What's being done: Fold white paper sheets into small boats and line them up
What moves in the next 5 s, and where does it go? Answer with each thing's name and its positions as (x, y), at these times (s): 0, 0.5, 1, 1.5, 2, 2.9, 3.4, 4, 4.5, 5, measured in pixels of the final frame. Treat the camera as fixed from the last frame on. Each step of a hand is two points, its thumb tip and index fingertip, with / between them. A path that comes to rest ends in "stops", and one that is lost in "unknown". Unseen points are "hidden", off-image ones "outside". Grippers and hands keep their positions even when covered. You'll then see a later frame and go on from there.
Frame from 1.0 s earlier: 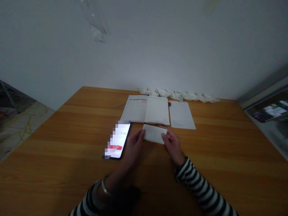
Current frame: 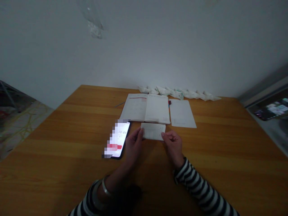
folded white paper: (153, 131) (154, 132) (154, 132) (154, 134) (148, 147) (155, 139) (156, 134) (156, 154) (157, 149) (154, 151)
left hand: (144, 130)/(146, 129) (144, 130)/(146, 128) (145, 129)/(147, 128) (151, 136)/(149, 130) (146, 129)/(146, 132) (149, 135)/(148, 138) (151, 136)/(150, 139) (156, 141)/(153, 149) (144, 130)/(143, 137) (152, 134)/(149, 144)
right hand: (162, 133)/(166, 137) (161, 135)/(160, 130) (162, 134)/(160, 130) (162, 134)/(160, 130) (157, 142)/(153, 139) (153, 142)/(152, 141) (163, 134)/(159, 139) (156, 144)/(161, 152) (157, 140)/(161, 148) (155, 141)/(158, 149)

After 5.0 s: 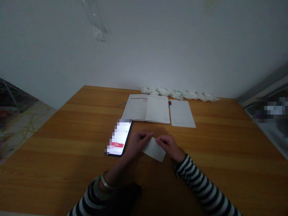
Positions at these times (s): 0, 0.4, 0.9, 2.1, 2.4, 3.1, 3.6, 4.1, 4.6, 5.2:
folded white paper: (155, 149) (149, 143) (155, 136) (156, 137) (155, 145) (154, 155) (152, 145) (159, 144) (156, 141) (157, 141)
left hand: (153, 133)/(150, 142) (146, 129)/(144, 136) (143, 130)/(145, 133) (146, 133)/(148, 134) (152, 137)/(155, 136) (154, 140)/(154, 144) (150, 133)/(149, 140) (155, 138)/(155, 132) (152, 133)/(151, 132) (154, 135)/(158, 135)
right hand: (156, 139)/(159, 148) (159, 137)/(158, 145) (164, 133)/(167, 133) (165, 133)/(167, 134) (159, 138)/(161, 138) (156, 142)/(160, 139) (157, 138)/(157, 139) (161, 135)/(158, 130) (156, 139)/(154, 137) (159, 138)/(155, 129)

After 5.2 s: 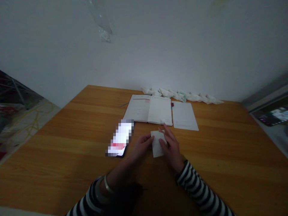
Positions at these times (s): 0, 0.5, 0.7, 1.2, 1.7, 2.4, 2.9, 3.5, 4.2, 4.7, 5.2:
folded white paper: (158, 143) (154, 143) (154, 148) (155, 143) (154, 144) (155, 144) (153, 143) (155, 143) (157, 143) (157, 142) (155, 140)
left hand: (156, 137)/(160, 137) (153, 135)/(158, 135) (156, 137)/(159, 141) (153, 134)/(157, 136) (152, 132)/(155, 140) (151, 131)/(153, 138) (151, 132)/(154, 137) (153, 134)/(156, 139) (156, 141)/(159, 132) (155, 139)/(157, 128) (151, 137)/(154, 139)
right hand: (161, 140)/(157, 131) (160, 145)/(152, 135) (160, 145)/(155, 135) (159, 146)/(154, 138) (157, 148)/(150, 139) (157, 147)/(151, 139) (156, 148)/(149, 140) (158, 141)/(159, 134) (156, 142)/(156, 137) (158, 139)/(156, 135) (158, 142)/(154, 134)

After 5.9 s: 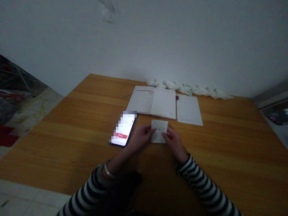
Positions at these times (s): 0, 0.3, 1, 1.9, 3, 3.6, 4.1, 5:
folded white paper: (159, 131) (155, 135) (156, 133) (157, 129) (165, 128) (167, 125) (168, 126) (170, 127)
left hand: (157, 130)/(159, 129) (161, 137)/(159, 134) (155, 123)/(152, 134) (151, 121)/(159, 125) (162, 134)/(163, 128) (159, 129)/(161, 122) (159, 129)/(154, 131) (159, 127)/(158, 124)
right hand: (162, 133)/(159, 126) (158, 135)/(159, 122) (160, 135)/(161, 122) (162, 137)/(155, 131) (170, 130)/(169, 137) (169, 128)/(171, 136) (170, 128)/(173, 136) (169, 128)/(174, 131)

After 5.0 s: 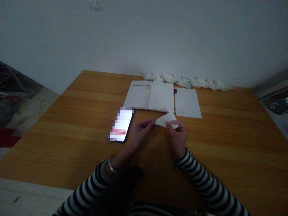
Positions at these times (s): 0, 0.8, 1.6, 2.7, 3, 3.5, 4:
left hand: (156, 121)/(156, 119) (157, 120)/(159, 130) (159, 123)/(163, 131) (162, 126)/(162, 134) (160, 124)/(160, 133) (159, 123)/(160, 133) (158, 123)/(160, 133)
right hand: (167, 122)/(172, 124) (165, 123)/(166, 126) (166, 123)/(169, 128) (159, 128)/(168, 112) (168, 122)/(175, 108) (174, 119)/(178, 108) (162, 126)/(163, 114)

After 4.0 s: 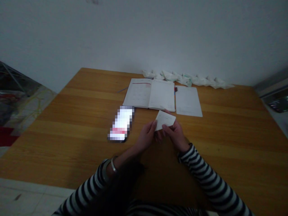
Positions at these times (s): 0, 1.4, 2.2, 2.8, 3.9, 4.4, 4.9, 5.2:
folded white paper: (165, 121) (158, 119) (157, 121) (156, 121) (154, 124) (157, 126) stops
left hand: (158, 121)/(161, 131) (156, 121)/(158, 121) (161, 127)/(153, 111) (161, 128)/(156, 112) (146, 113)/(154, 114) (157, 122)/(153, 121) (158, 124)/(157, 121) (157, 125)/(156, 121)
right hand: (162, 124)/(163, 113) (164, 123)/(165, 119) (163, 124)/(163, 118) (161, 127)/(159, 120) (159, 128)/(157, 119) (160, 127)/(159, 127) (163, 126)/(162, 122) (162, 126)/(161, 121)

